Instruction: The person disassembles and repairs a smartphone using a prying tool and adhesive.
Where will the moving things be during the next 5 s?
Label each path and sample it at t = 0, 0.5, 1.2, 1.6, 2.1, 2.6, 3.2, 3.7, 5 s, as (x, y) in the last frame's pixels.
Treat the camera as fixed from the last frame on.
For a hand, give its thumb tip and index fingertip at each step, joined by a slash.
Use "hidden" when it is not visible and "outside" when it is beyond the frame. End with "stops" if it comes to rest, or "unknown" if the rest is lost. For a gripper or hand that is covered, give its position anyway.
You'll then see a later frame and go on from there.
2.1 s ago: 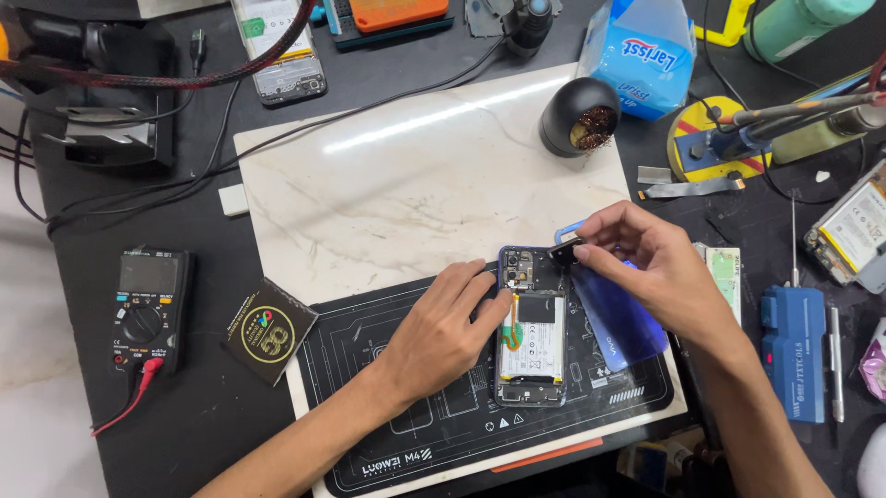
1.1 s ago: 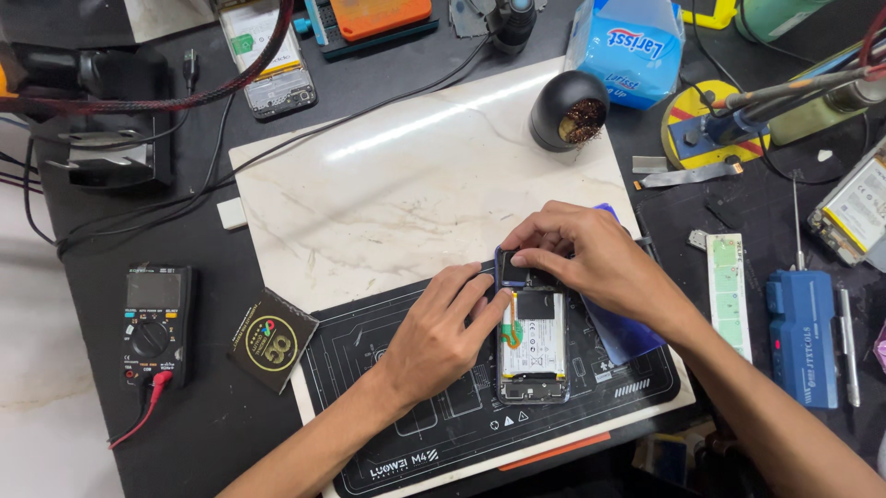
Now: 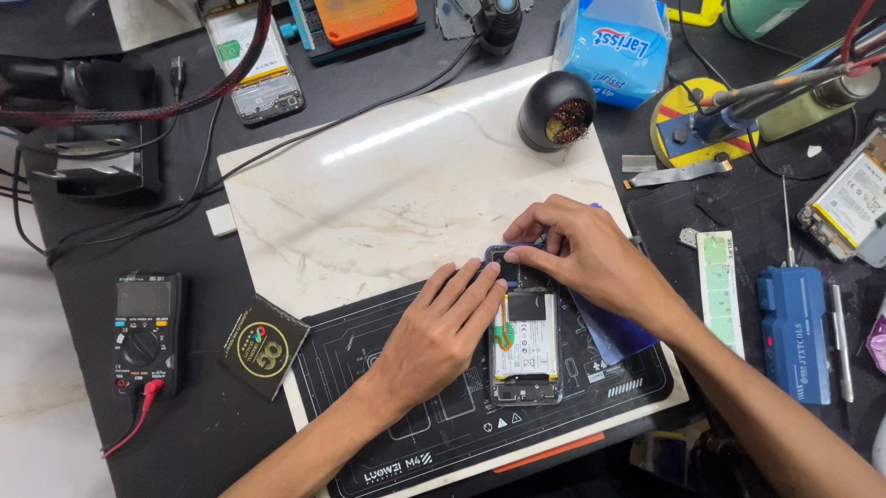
opened smartphone with exposed battery: (525, 328) (525, 326) (527, 328) (524, 326) (525, 326) (529, 326) (528, 324) (525, 329) (515, 371)
small black camera lens cover: (505, 266) (505, 263) (506, 263) (501, 261) (505, 264) (505, 264) (505, 264) (505, 264) (491, 307)
left hand: (479, 317)/(497, 279) (476, 318)/(500, 279) (476, 318)/(504, 277) (476, 321)/(499, 278) (467, 318)/(505, 278) (461, 316)/(508, 278) (466, 317)/(506, 278) (494, 345)/(492, 273) (497, 323)/(509, 317)
right hand: (511, 257)/(515, 238) (512, 256)/(514, 242) (510, 266)/(512, 243) (508, 267)/(512, 244) (577, 262)/(570, 246) (633, 303)/(622, 278) (589, 315)/(580, 278) (567, 330)/(569, 272) (537, 369)/(521, 329)

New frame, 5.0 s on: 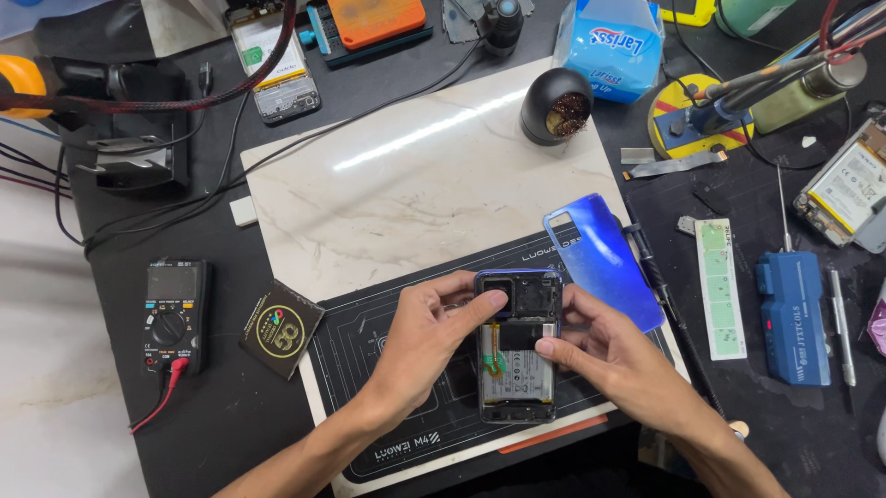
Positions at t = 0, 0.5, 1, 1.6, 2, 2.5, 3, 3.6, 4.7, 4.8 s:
opened smartphone with exposed battery: (518, 347) (518, 350) (519, 343) (519, 335) (518, 333) (510, 328) (510, 338) stops
small black camera lens cover: (497, 292) (497, 294) (499, 289) (496, 281) (486, 283) (433, 232) (443, 236) (464, 248) (458, 252) (476, 260)
blue phone back cover with black inside: (602, 266) (602, 266) (602, 266) (602, 266) (602, 266) (602, 266) (591, 270) (598, 273) (562, 300) (551, 305)
left hand: (500, 300)/(513, 296) (500, 300)/(510, 298) (502, 301)/(512, 289) (507, 310)/(492, 257) (499, 307)/(479, 267) (440, 240)/(448, 225) (446, 246)/(459, 223) (454, 255)/(474, 230) (452, 263)/(442, 256) (466, 278)/(462, 276)
right hand: (540, 347)/(525, 311) (539, 348)/(524, 312) (540, 337)/(526, 305) (539, 329)/(530, 306) (535, 327)/(526, 304) (526, 327)/(538, 265) (581, 296)/(626, 236) (583, 302)/(642, 239) (544, 338)/(569, 272) (535, 343)/(566, 277)

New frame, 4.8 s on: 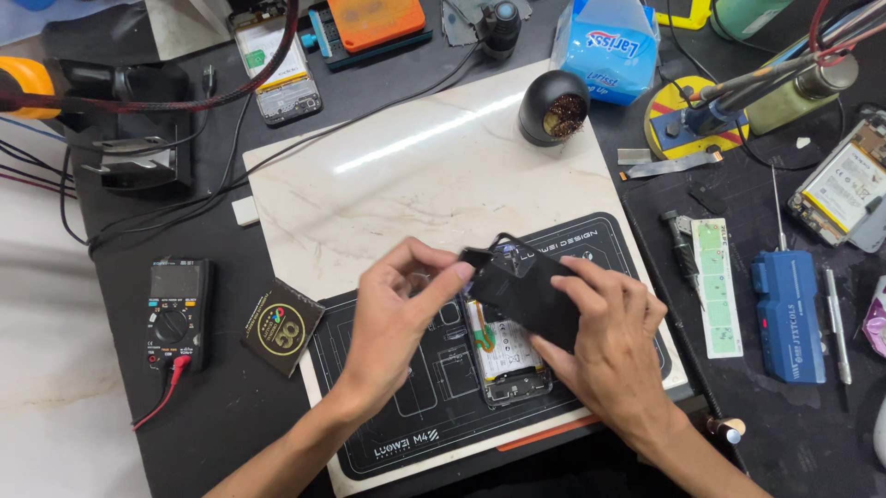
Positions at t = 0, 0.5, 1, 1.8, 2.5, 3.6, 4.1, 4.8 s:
small black camera lens cover: (475, 259) (495, 274) (501, 273) (538, 297) (540, 301) (528, 300) (525, 326) (508, 295)
blue phone back cover with black inside: (544, 297) (547, 302) (545, 307) (557, 335) (554, 341) (566, 343) (565, 377) (554, 342)
left hand: (464, 276)/(460, 274) (483, 282)/(474, 256) (490, 279)/(504, 273) (525, 322)/(536, 285) (529, 326)/(542, 288) (517, 312)/(528, 283) (536, 339)/(545, 310) (515, 302)/(526, 276)
right hand: (534, 342)/(563, 275) (531, 347)/(579, 294) (528, 352)/(566, 285) (560, 328)/(570, 316) (552, 339)/(552, 320) (586, 317)/(576, 292) (557, 333)/(543, 324) (622, 274)/(617, 236)

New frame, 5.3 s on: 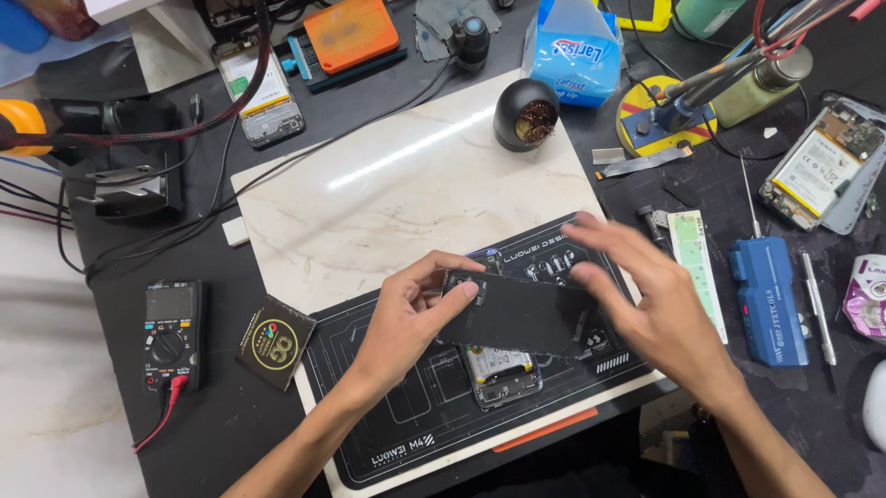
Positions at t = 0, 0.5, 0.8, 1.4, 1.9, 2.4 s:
small black camera lens cover: (465, 288) (465, 291) (462, 297) (473, 289) (467, 329) (464, 321)
blue phone back cover with black inside: (521, 315) (527, 326) (523, 333) (534, 325) (544, 303) (528, 309)
left hand: (472, 291)/(482, 275) (479, 297)/(483, 287) (477, 297)/(478, 294) (467, 305)/(456, 277) (479, 348)/(446, 347) (474, 335)/(451, 339)
right hand: (575, 274)/(564, 232) (547, 321)/(539, 298) (542, 326)/(534, 308) (557, 317)/(543, 304) (569, 336)/(560, 359) (562, 348)/(558, 348)

